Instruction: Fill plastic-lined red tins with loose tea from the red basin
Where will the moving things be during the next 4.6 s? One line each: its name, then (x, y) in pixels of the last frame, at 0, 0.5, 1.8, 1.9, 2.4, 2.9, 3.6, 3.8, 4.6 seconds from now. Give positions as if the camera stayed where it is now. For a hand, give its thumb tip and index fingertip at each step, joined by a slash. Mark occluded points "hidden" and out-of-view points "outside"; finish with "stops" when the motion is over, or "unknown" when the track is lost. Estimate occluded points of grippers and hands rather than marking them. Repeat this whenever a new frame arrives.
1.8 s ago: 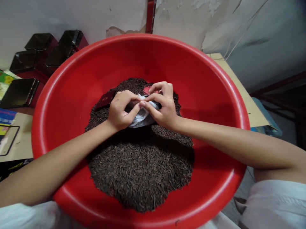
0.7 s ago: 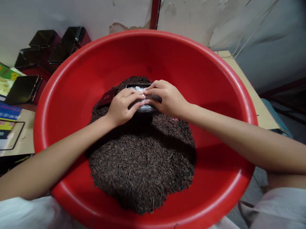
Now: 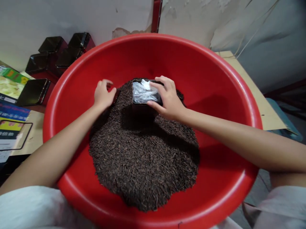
red tea tin: (145, 105) (150, 104) (145, 110) (142, 111) (147, 106) (146, 107) (148, 110) stops
black tin lid with gold emblem: (110, 92) (109, 91) (144, 91) (143, 95) (113, 77) (124, 95) (121, 92) stops
clear plastic liner bag: (144, 92) (150, 91) (152, 80) (152, 80) (148, 90) (148, 90) (147, 89) (148, 94) (146, 99)
left hand: (117, 90)/(112, 86) (109, 95)/(105, 96) (125, 90)/(124, 88) (128, 92)/(123, 90) (101, 78)/(101, 78) (122, 96)/(126, 89) (129, 88)/(133, 95) (139, 98)/(138, 99) (143, 99)/(137, 102)
right hand: (147, 105)/(147, 83) (163, 76)/(157, 78) (169, 66)/(146, 76) (164, 70)/(145, 78) (154, 82)/(149, 82) (157, 79)/(152, 84) (171, 72)/(156, 77) (160, 86)/(161, 91) (151, 102)/(144, 105)

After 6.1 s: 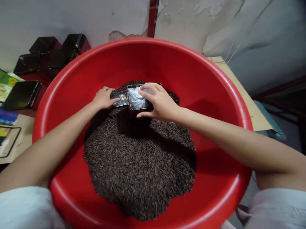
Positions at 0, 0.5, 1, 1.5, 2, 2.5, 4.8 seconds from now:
red tea tin: (142, 108) (144, 107) (144, 108) (145, 109) (145, 110) (145, 110) outside
black tin lid with gold emblem: (120, 98) (118, 94) (124, 64) (149, 87) (146, 96) (145, 97) outside
left hand: (119, 99)/(116, 92) (110, 86)/(112, 87) (102, 56)/(108, 57) (131, 77)/(135, 82) (133, 80)/(137, 83) (143, 98)/(134, 89) outside
right hand: (137, 117)/(134, 95) (144, 93)/(138, 92) (143, 95)/(153, 71) unknown

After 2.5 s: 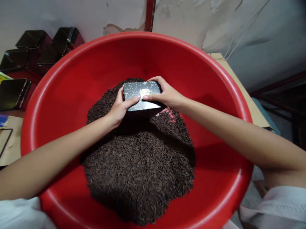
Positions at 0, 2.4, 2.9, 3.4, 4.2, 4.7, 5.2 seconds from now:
red tea tin: (143, 109) outside (252, 108) (257, 82) (264, 65) (272, 65) (267, 68)
black tin lid with gold emblem: (142, 95) outside (271, 92) (281, 67) (284, 51) (296, 51) (290, 54)
left hand: (140, 96)/(131, 86) outside (260, 115)/(291, 104) (277, 85)/(300, 75) (286, 71)/(301, 57) (281, 81)/(295, 69) (257, 170)/(254, 158)

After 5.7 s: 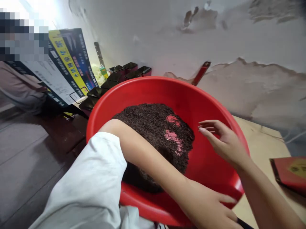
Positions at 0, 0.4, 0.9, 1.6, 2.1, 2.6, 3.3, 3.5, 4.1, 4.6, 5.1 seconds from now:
red tea tin: hidden hidden (98, 110) (91, 110) (77, 121) (104, 111) (166, 115) (164, 114) (159, 118) (163, 120) (168, 116)
black tin lid with gold emblem: hidden hidden (96, 103) (91, 104) (78, 110) (106, 90) (163, 115) (161, 117) (158, 107) (159, 113) (160, 79)
left hand: outside (105, 104)/(111, 102) (90, 107)/(96, 108) (87, 110)/(94, 108) (63, 116)/(76, 111) (85, 106)/(98, 95) (156, 124)/(156, 122) (156, 126)/(156, 125) (157, 122)/(161, 117) (157, 123)/(160, 120) (148, 79)/(151, 75)
right hand: (200, 128)/(199, 126) (144, 126)/(146, 125) (100, 106)/(101, 106) (91, 117)/(95, 116) unknown

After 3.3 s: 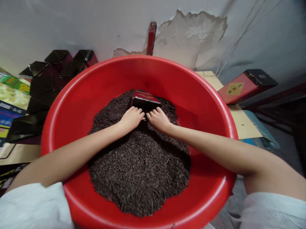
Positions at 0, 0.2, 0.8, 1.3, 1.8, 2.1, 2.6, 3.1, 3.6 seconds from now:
red tea tin: (146, 104) (144, 104) (143, 112) (146, 111) (148, 103) (146, 106) (141, 109) (138, 112) hidden
black tin lid with gold emblem: (145, 106) (144, 109) (137, 102) (141, 108) (122, 67) (114, 104) (112, 107) stops
clear plastic liner bag: hidden hidden hidden hidden (145, 103) (145, 103) (145, 103) (138, 121) (143, 113)
left hand: (143, 119)/(141, 117) (144, 121)/(143, 119) (143, 118)/(143, 109) (145, 118)/(145, 113) (107, 73)/(107, 65) (112, 105)/(114, 102) (143, 124)/(145, 127) (134, 114)/(139, 111) (140, 116)/(136, 120)
right hand: (149, 117)/(149, 117) (149, 116)/(149, 117) (146, 115)/(146, 112) (154, 117)/(151, 97) (154, 113)/(157, 96) (152, 115)/(155, 96) (152, 116)/(151, 97) (149, 122)/(146, 103) unknown

